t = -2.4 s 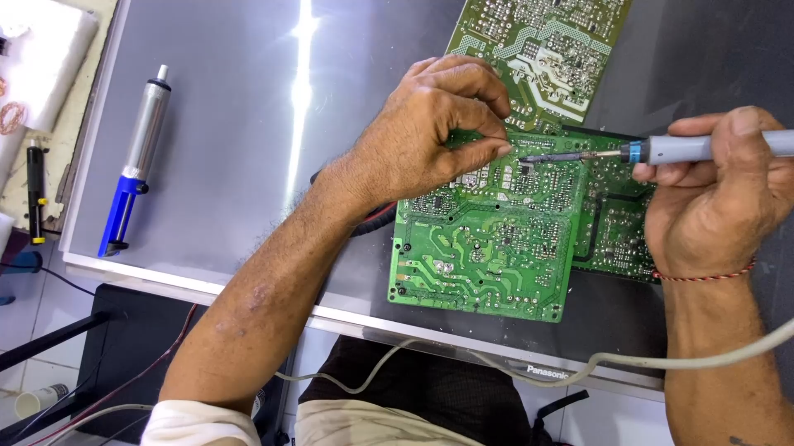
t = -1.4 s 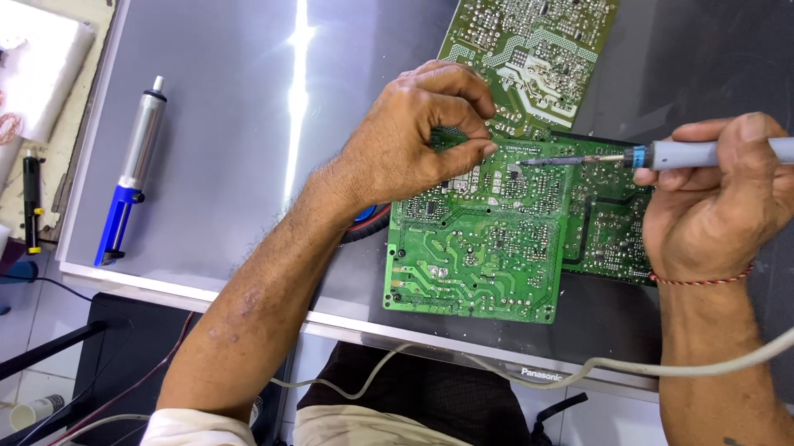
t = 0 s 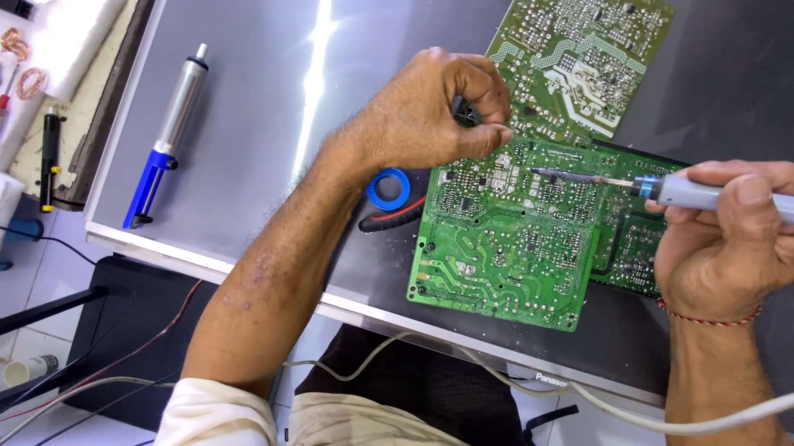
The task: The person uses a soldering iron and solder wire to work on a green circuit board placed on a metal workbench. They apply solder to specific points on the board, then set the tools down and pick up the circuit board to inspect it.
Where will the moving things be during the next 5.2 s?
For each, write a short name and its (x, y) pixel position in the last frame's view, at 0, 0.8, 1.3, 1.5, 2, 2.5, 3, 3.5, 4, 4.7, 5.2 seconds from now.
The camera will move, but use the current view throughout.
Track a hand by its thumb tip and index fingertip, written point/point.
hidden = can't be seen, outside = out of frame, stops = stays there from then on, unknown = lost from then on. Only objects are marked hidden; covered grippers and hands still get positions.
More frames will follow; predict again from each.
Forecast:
grey soldering iron: (670, 191) (647, 206) (650, 216) (638, 216) (640, 214) (639, 218) (641, 218) (628, 226) (630, 225) (630, 222) (638, 220)
piece of solder wire: (514, 136) (515, 167) stops
left hand: (503, 138)/(491, 144) (511, 165)/(491, 165) stops
right hand: (750, 184)/(709, 184) (711, 204)/(685, 203) (720, 222)/(689, 217) (702, 227)/(677, 214) (709, 226)/(678, 215) (705, 233)/(676, 217) (704, 235)/(675, 219) (674, 238)/(658, 226) (679, 233)/(665, 226) (680, 229)/(668, 218) (694, 229)/(676, 220)

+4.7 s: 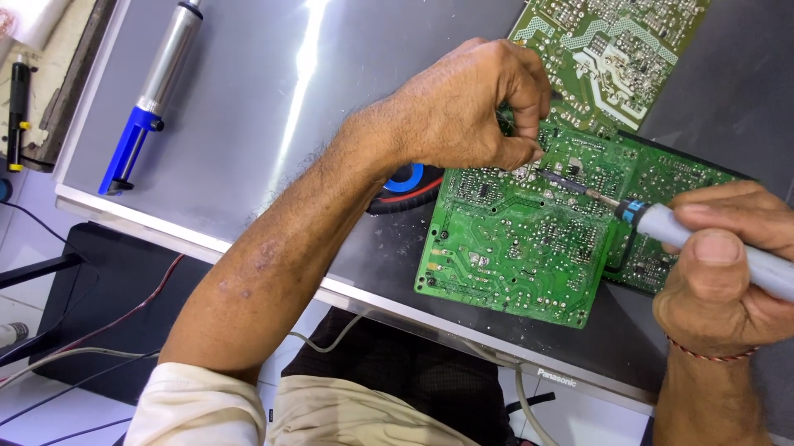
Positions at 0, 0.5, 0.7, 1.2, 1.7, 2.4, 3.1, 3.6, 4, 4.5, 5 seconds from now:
grey soldering iron: (654, 221) (662, 219) (660, 221) (657, 220) (657, 220) (660, 221) (665, 223) (669, 221) (720, 190) (694, 199) (676, 196)
piece of solder wire: (541, 160) (541, 159) (541, 159) (541, 163) (541, 154) (540, 154) (540, 155) (541, 154) (541, 149) (534, 122) (522, 135)
left hand: (536, 156)/(514, 155) (538, 156)/(513, 153) (538, 155)/(511, 152) (540, 164)/(520, 156) (543, 147)/(519, 145) (541, 149)/(518, 148) (537, 149)/(516, 147) (535, 147)/(515, 147) (543, 149)/(522, 144) (516, 120)/(509, 124) (504, 132)/(501, 134)
right hand: (710, 232)/(695, 219) (725, 232)/(701, 221) (721, 238)/(698, 222) (714, 237)/(696, 222) (714, 237)/(695, 221) (719, 236)/(700, 224) (725, 237)/(706, 226) (735, 242)/(714, 226) outside/(755, 179) (764, 203)/(727, 196) (740, 202)/(717, 196)

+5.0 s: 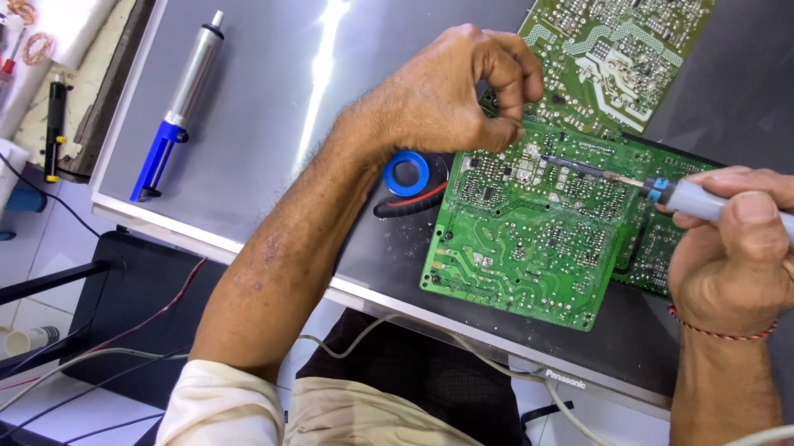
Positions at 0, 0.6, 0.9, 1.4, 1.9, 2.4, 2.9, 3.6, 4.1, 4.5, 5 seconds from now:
grey soldering iron: (682, 197) (665, 198) (664, 198) (660, 201) stops
right hand: (747, 201)/(724, 196) (721, 201)/(707, 193) (721, 202)/(706, 194) (712, 209)/(705, 201) (713, 209)/(707, 205) (712, 210)/(709, 206) (710, 211)/(706, 203) (709, 212)/(705, 204) stops

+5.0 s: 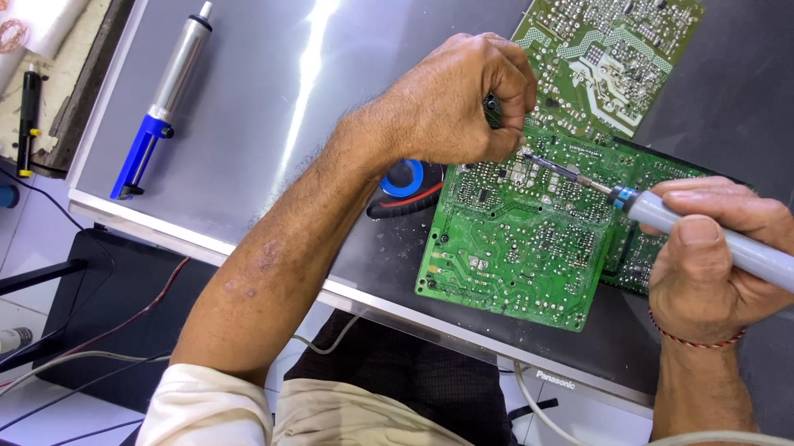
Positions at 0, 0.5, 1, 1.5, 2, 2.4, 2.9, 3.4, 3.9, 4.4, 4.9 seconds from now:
piece of solder wire: (521, 146) (520, 146) (522, 143) (547, 93) (530, 89) (512, 123) (513, 145) (514, 146) (515, 147) (515, 145) (510, 138)
left hand: (504, 145)/(499, 147) (509, 139)/(497, 143) (507, 137)/(498, 143) (545, 92)/(527, 95) (524, 90)/(510, 99) (499, 121)/(502, 129) (484, 138)/(493, 149) (479, 130)/(495, 152) (478, 136)/(495, 153) (482, 135)/(490, 149) (485, 128)/(492, 137)

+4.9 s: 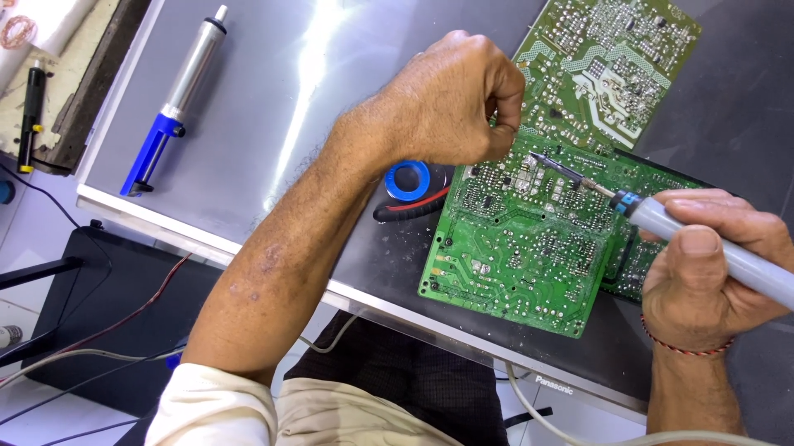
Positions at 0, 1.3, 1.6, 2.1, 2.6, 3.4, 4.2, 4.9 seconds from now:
grey soldering iron: (648, 214) (634, 216) stops
left hand: (492, 135)/(499, 144) (481, 143)/(491, 156) stops
right hand: (694, 228)/(685, 217) (673, 233)/(668, 218) (674, 233)/(672, 220) (674, 231)/(670, 219) (671, 234)/(664, 219) (675, 230)/(671, 218) (673, 233)/(668, 216) (664, 237)/(662, 221)

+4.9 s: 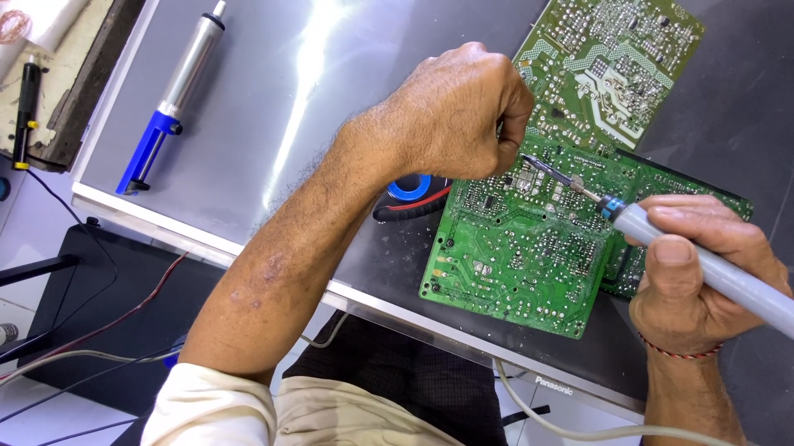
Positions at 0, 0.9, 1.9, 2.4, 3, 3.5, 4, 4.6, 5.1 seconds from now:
grey soldering iron: (633, 221) (680, 203) (640, 210) (648, 217) (682, 197) (720, 222) (682, 175) (650, 184) (637, 181)
piece of solder wire: (520, 155) (513, 63) (473, 131) (487, 153) (487, 94) (494, 114) (483, 134) (483, 156) (484, 163)
left hand: (486, 140)/(497, 159) (507, 74)/(489, 82) (466, 133)/(454, 141) (472, 151)/(479, 151) (462, 112)/(466, 112) (469, 117)/(470, 128) (467, 141)/(473, 150) (463, 155)/(465, 165) (466, 159)/(470, 170)
right hand: (666, 238)/(664, 223) (723, 225)/(708, 192) (673, 208)/(661, 201) (687, 210)/(685, 218) (689, 236)/(716, 188) (789, 215)/(751, 212) (743, 136)/(732, 157) (698, 156)/(694, 171) (680, 151)/(681, 168)

